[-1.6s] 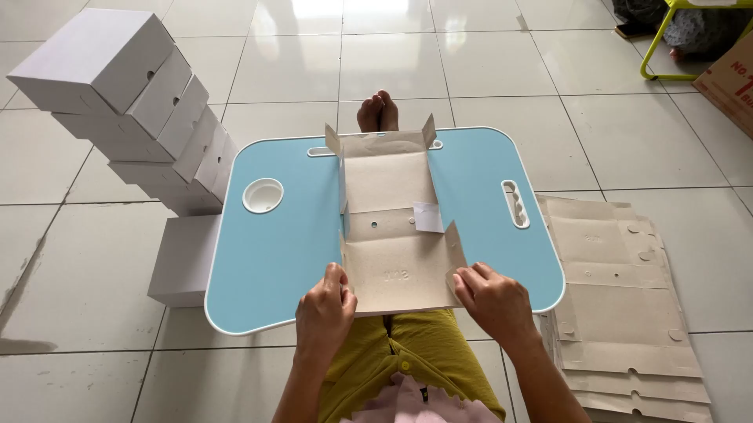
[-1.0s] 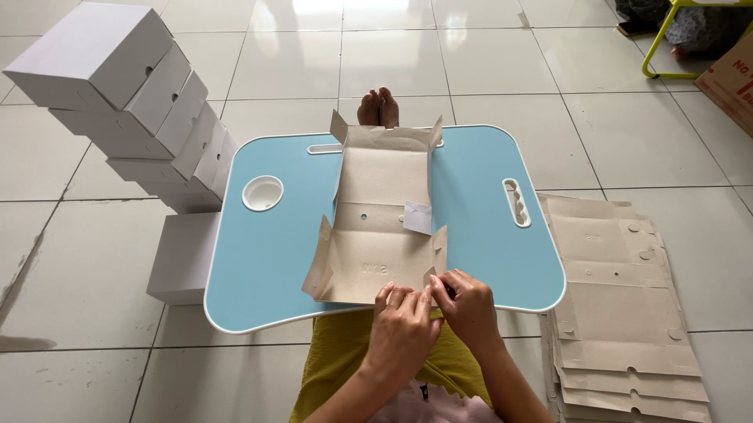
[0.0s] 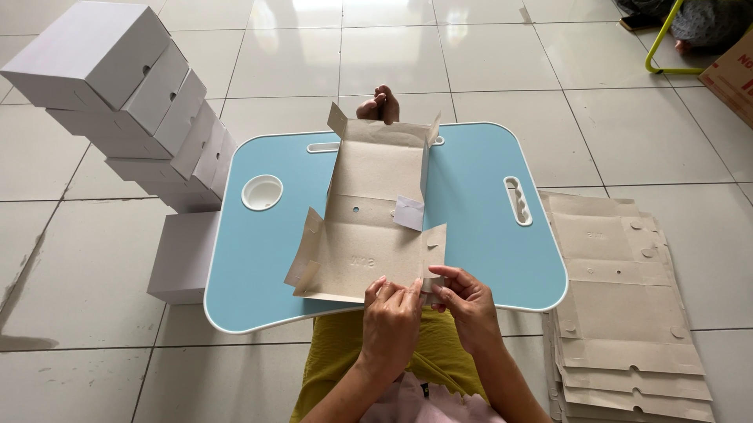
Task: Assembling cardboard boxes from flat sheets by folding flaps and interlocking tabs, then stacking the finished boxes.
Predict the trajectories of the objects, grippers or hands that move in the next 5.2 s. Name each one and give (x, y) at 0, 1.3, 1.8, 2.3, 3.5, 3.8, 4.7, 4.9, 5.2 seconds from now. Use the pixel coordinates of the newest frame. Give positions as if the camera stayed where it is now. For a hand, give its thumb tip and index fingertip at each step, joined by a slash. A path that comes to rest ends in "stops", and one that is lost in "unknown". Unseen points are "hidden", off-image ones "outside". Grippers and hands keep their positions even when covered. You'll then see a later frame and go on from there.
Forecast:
white cardboard box with brown interior: (374, 214) (382, 213) (399, 212) (412, 212) (408, 213) (407, 214) (395, 218) stops
left hand: (418, 298)/(419, 280) (399, 281)/(411, 265) (362, 290)/(366, 268) (388, 303)/(393, 284) (392, 293)/(373, 265) (384, 288)/(370, 263) (346, 285)/(350, 281) (345, 283)/(350, 275) (384, 242)/(379, 213)
right hand: (436, 291)/(433, 269) (443, 288)/(438, 274) (471, 277)/(475, 257) (403, 305)/(403, 282) (395, 309)/(393, 291) (389, 316)/(385, 293) (478, 243)/(478, 232) (464, 237)/(466, 231) (452, 232)/(458, 223)

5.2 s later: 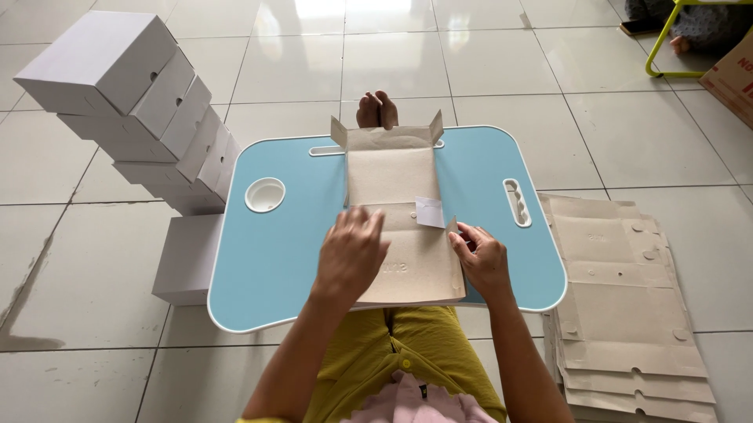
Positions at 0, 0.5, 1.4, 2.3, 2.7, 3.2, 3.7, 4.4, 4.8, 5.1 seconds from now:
left hand: (383, 245)/(379, 216) (435, 196)/(436, 184) (425, 231)/(431, 211) (436, 236)/(441, 223) (437, 243)/(441, 233) (443, 244)/(441, 239) (437, 252)/(444, 242) (454, 253)/(457, 248) (449, 263)/(448, 236) (361, 235)/(361, 209)

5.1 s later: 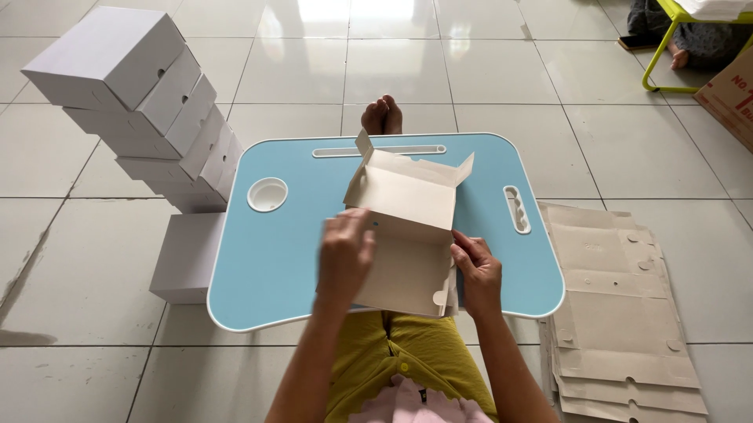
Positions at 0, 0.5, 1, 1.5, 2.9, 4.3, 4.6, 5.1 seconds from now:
white cardboard box with brown interior: (401, 230) (411, 229) (419, 232) (423, 236) (424, 238) (428, 237) (419, 236) (403, 239)
left hand: (365, 235)/(366, 209) (357, 254)/(349, 218) (361, 267)/(364, 252) (376, 268)/(374, 259) (379, 272)/(376, 262) (379, 263)/(371, 251) (380, 261)/(368, 255) (357, 249)/(333, 226)
right hand: (453, 249)/(452, 231) (467, 218)/(464, 198) (367, 244)/(370, 247) (387, 268)/(380, 251) (386, 268)/(380, 265) (386, 262)/(381, 259) (382, 264)/(374, 255) (450, 218)/(435, 201)

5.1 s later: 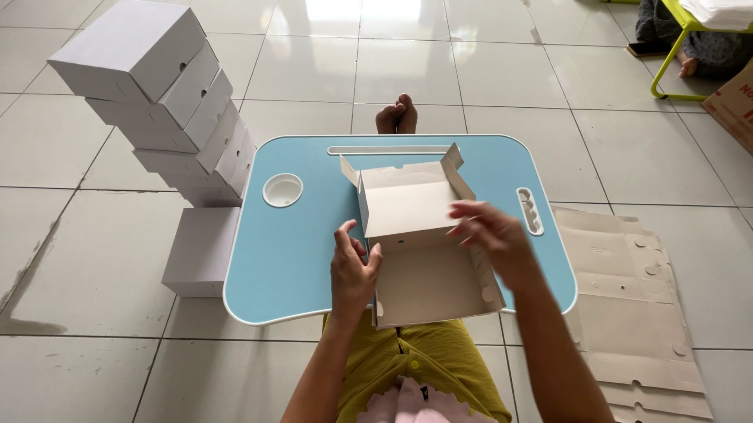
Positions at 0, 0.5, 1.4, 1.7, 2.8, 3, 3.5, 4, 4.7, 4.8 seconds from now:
left hand: (375, 247)/(352, 224) (383, 251)/(364, 206) (378, 183)/(366, 166) (369, 196)/(361, 190) (559, 265)/(528, 258) (560, 263)/(518, 271) (493, 231)/(509, 229) (485, 240)/(485, 236) stops
right hand: (470, 220)/(456, 202) (478, 180)/(466, 179) (467, 187)/(467, 171) (478, 215)/(502, 174) (557, 290)/(515, 255) (511, 289)/(509, 253) (479, 271)/(502, 244) (502, 252)/(489, 238) (487, 246)/(483, 240) (487, 246)/(483, 239)

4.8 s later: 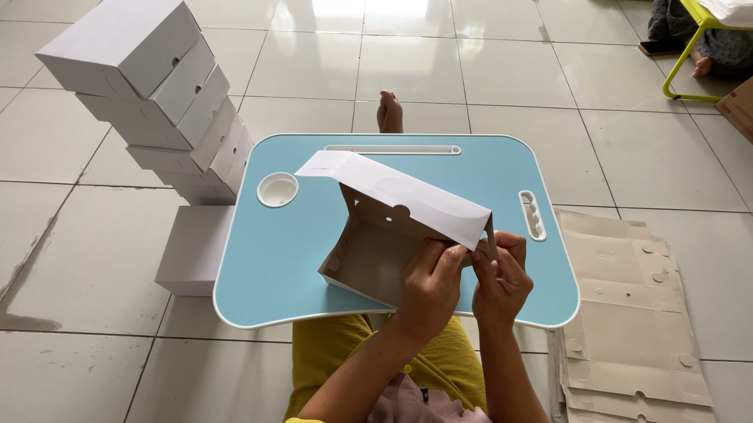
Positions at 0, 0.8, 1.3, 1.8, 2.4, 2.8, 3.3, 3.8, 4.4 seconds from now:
white cardboard box with brown interior: (402, 233) (401, 236) (403, 238) (410, 238) (441, 237) (434, 236) (433, 246) (437, 244) (453, 240)
left hand: (468, 250)/(470, 246) (467, 257)/(473, 249) (475, 258)/(476, 254) (422, 275)/(430, 256) (398, 233)/(339, 169) (398, 230)/(338, 189) (409, 248)/(408, 229) (389, 261)/(404, 248) (397, 257)/(389, 254)
right hand: (477, 252)/(473, 244) (473, 252)/(481, 249) (474, 259)/(478, 255) (475, 262)/(499, 245) (517, 222)/(517, 207) (474, 250)/(484, 231) (468, 266)/(433, 211) (451, 236)/(439, 239) (419, 254)/(423, 246)

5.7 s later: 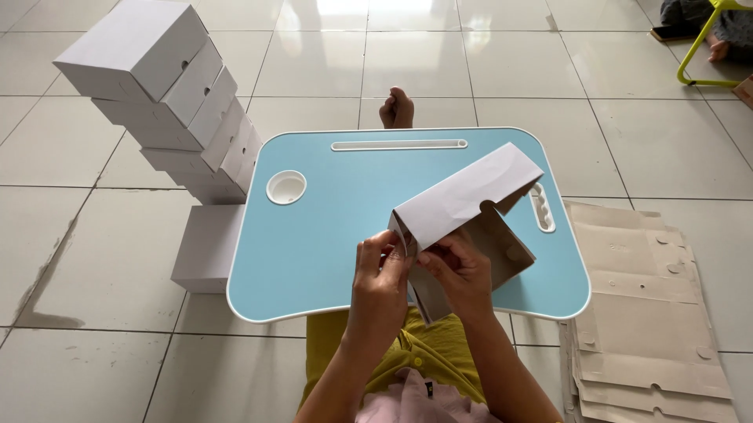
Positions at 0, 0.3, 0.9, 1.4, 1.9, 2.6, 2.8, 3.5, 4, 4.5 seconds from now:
white cardboard box with brown interior: (462, 231) (466, 233) (450, 234) (448, 231) (421, 213) (425, 234) (425, 234) (420, 230) (412, 224) (301, 213)
left hand: (409, 251)/(412, 239) (397, 255)/(410, 246) (406, 231)/(363, 182) (369, 196)/(368, 153) (358, 187)/(364, 193) (323, 211)/(345, 173) (348, 203)/(352, 174) (375, 254)/(380, 230) (372, 253)/(372, 228) (284, 259)/(251, 244)
right hand: (426, 254)/(425, 242) (413, 254)/(417, 231) (461, 259)/(452, 241) (470, 243)/(477, 224) (476, 194)/(475, 202) (514, 203)/(494, 166) (510, 194)/(505, 161) (446, 258)/(442, 231) (448, 244)/(461, 215) (336, 209)/(341, 182)

